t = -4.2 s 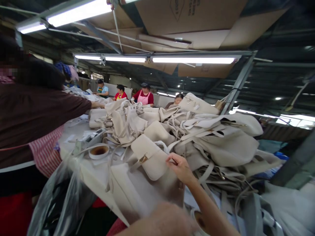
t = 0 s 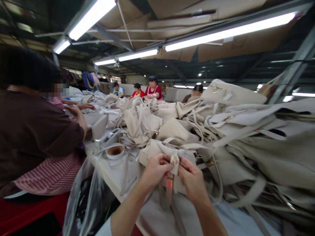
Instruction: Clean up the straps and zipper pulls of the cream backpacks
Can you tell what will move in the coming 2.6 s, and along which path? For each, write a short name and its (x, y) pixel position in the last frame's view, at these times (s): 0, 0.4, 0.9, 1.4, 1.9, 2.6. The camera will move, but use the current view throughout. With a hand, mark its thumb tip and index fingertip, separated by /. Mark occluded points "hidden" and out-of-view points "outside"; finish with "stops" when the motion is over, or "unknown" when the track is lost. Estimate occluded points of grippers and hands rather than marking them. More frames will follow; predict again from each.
cream backpack with gold buckle: (165, 167) (166, 162) (165, 168) (166, 164) (166, 161) (168, 161)
left hand: (174, 168)/(173, 163) (173, 173)/(171, 168) (176, 176)/(174, 174) (175, 168)/(170, 169) (171, 167)/(168, 169) (177, 171)/(173, 170)
right hand: (176, 163)/(174, 157) (176, 162)/(176, 157) (172, 166)/(172, 162) (172, 176)/(173, 161) (173, 168)/(173, 156) (175, 172)/(176, 164)

